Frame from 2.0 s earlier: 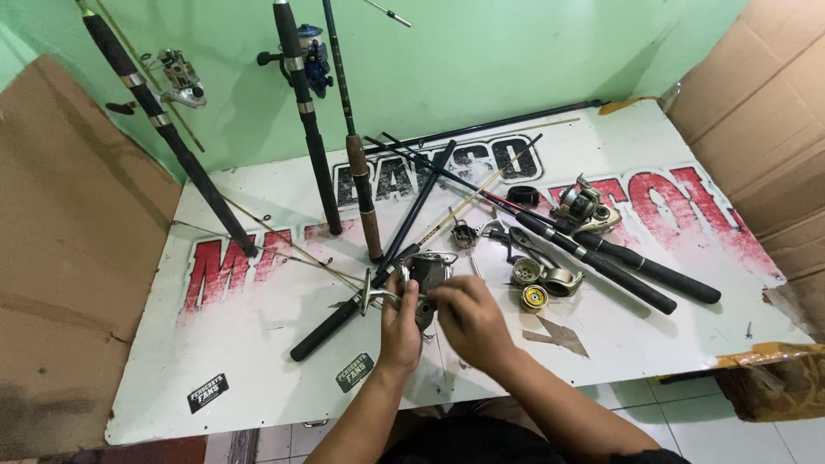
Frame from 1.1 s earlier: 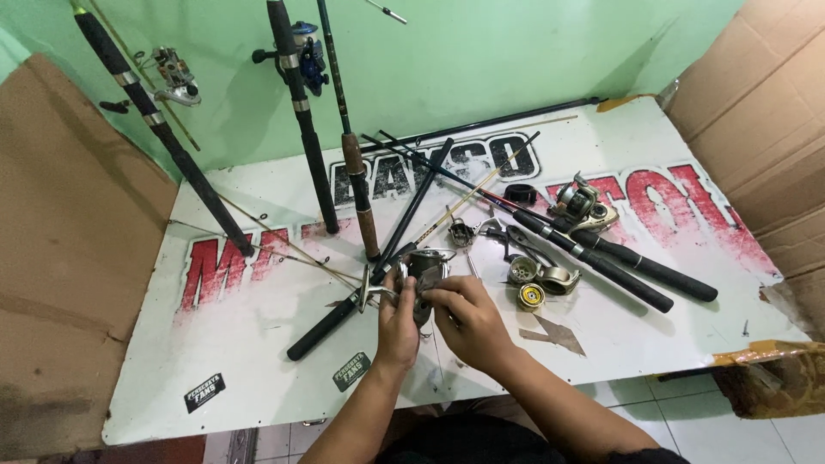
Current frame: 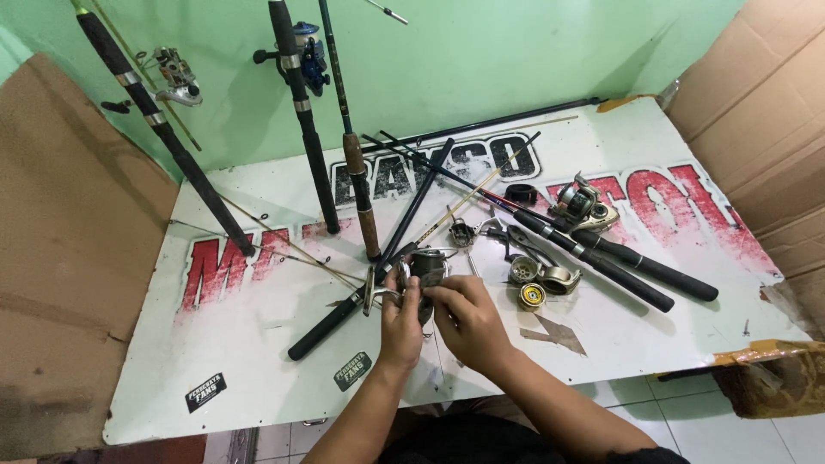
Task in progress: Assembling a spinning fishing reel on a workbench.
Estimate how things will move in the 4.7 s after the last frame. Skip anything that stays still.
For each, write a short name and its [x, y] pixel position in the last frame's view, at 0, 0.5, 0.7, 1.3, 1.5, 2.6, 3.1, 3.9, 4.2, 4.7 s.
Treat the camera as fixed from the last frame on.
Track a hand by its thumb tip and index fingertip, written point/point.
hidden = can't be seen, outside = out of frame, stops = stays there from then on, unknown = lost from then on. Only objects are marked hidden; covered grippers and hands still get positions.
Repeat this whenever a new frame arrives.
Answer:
small dark gray cloth: [431, 289] [436, 276] [439, 278] [442, 272] [439, 276] [438, 280] [456, 297] [452, 288] [446, 288] [440, 285]
right hand: [438, 296]/[426, 290] [438, 284]/[430, 280] [442, 283]/[435, 277] [446, 277]/[439, 272] [445, 282]/[440, 276] [444, 287]/[436, 281] [454, 279]/[455, 265] [442, 288]/[443, 275] [439, 289]/[437, 280] [445, 283]/[436, 275]

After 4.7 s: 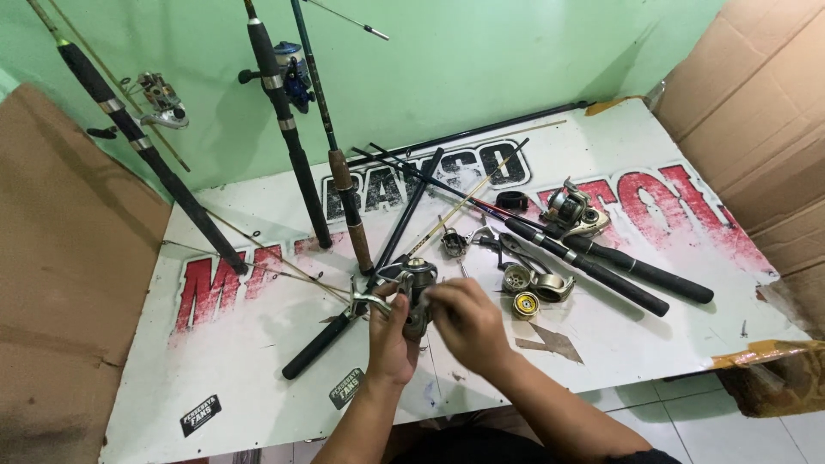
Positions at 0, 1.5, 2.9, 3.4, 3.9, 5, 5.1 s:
silver spinning reel with dark spool: [411, 291] [411, 268] [411, 289] [409, 291] [404, 295] [409, 292] [410, 288]
small dark gray cloth: [428, 302] [422, 278] [425, 302] [429, 294] stops
left hand: [397, 296]/[395, 286] [405, 277]/[400, 257] [399, 293]/[398, 276] [389, 292]/[396, 276] [400, 299]/[392, 282] [403, 285]/[402, 272] [396, 285]/[402, 272]
right hand: [433, 299]/[424, 292] [427, 277]/[427, 269] [429, 295]/[420, 291] stops

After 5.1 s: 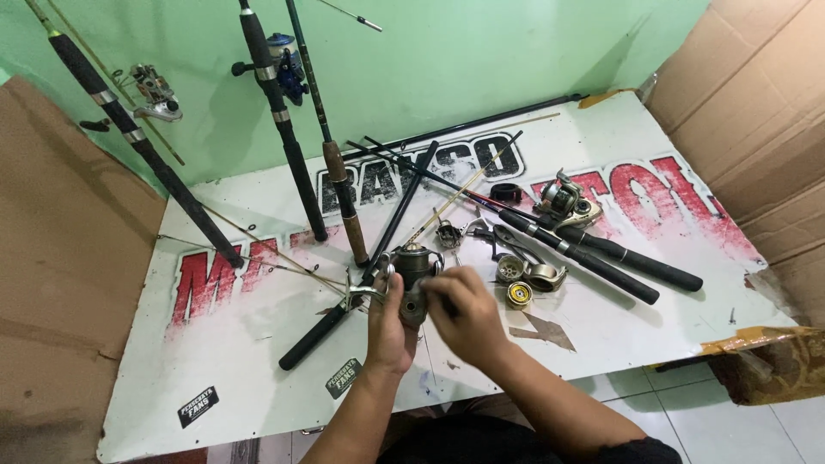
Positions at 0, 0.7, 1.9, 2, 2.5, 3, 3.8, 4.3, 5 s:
small dark gray cloth: [429, 293] [429, 292] [428, 306] [423, 319] [420, 315] [422, 318] [425, 317] [417, 318] [417, 315]
left hand: [395, 279]/[400, 267] [383, 270]/[389, 249] [378, 288]/[378, 269] [374, 286]/[373, 268] [375, 288]/[370, 271] [371, 288]/[364, 271] [373, 288]/[370, 270] [389, 288]/[383, 273] [389, 286]/[381, 271]
right hand: [432, 290]/[424, 281] [427, 289]/[421, 283] [423, 304]/[420, 299] [417, 312]/[414, 308] [415, 309]/[414, 306] [415, 312]/[411, 306] [419, 312]/[413, 304] [421, 315]/[412, 309] [419, 308]/[411, 304]

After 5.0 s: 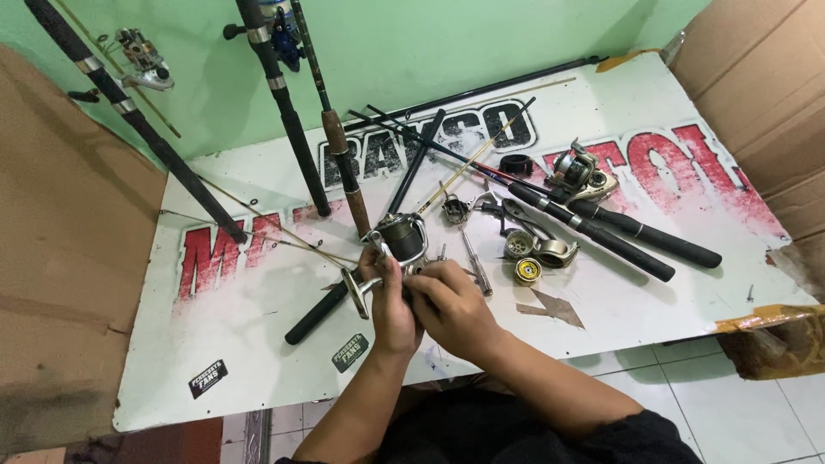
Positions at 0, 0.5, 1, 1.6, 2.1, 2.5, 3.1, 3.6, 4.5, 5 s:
silver spinning reel with dark spool: [401, 255] [400, 257] [404, 259] [412, 266] [412, 267] [413, 269] [400, 274] [406, 289] [401, 293] [402, 297]
small dark gray cloth: [412, 291] [428, 288] [434, 286] [430, 267] [424, 276] [427, 270] [435, 263] [443, 277] [435, 291] [433, 282]
left hand: [384, 261]/[376, 246] [378, 258]/[379, 240] [381, 260]/[381, 244] [408, 269]/[400, 250] [400, 270]/[399, 258] [404, 268]/[402, 258] [426, 282]/[403, 258] [427, 306]/[410, 272] stops
right hand: [415, 284]/[406, 280] [422, 281]/[415, 277] [425, 279]/[420, 276] [433, 266]/[427, 260] [436, 271]/[422, 264] [439, 265]/[429, 259] [433, 259]/[424, 253] [442, 275]/[435, 266] [438, 287]/[431, 282] [441, 274]/[435, 264]

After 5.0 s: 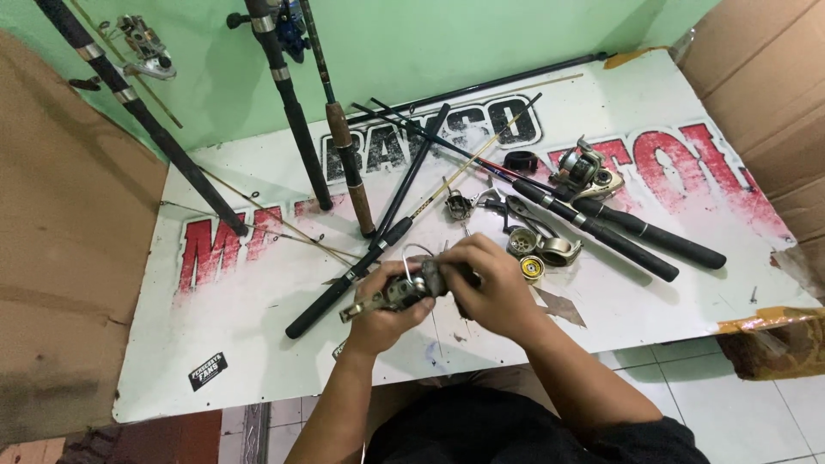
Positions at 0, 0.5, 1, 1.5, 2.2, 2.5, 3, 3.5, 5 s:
right hand: [445, 267]/[439, 258] [444, 278]/[439, 268] [441, 277]/[432, 275] [434, 282]/[430, 279] [439, 270]/[432, 264] [436, 279]/[430, 274] [437, 272]/[433, 262] [440, 264]/[435, 258] [444, 265]/[441, 256]

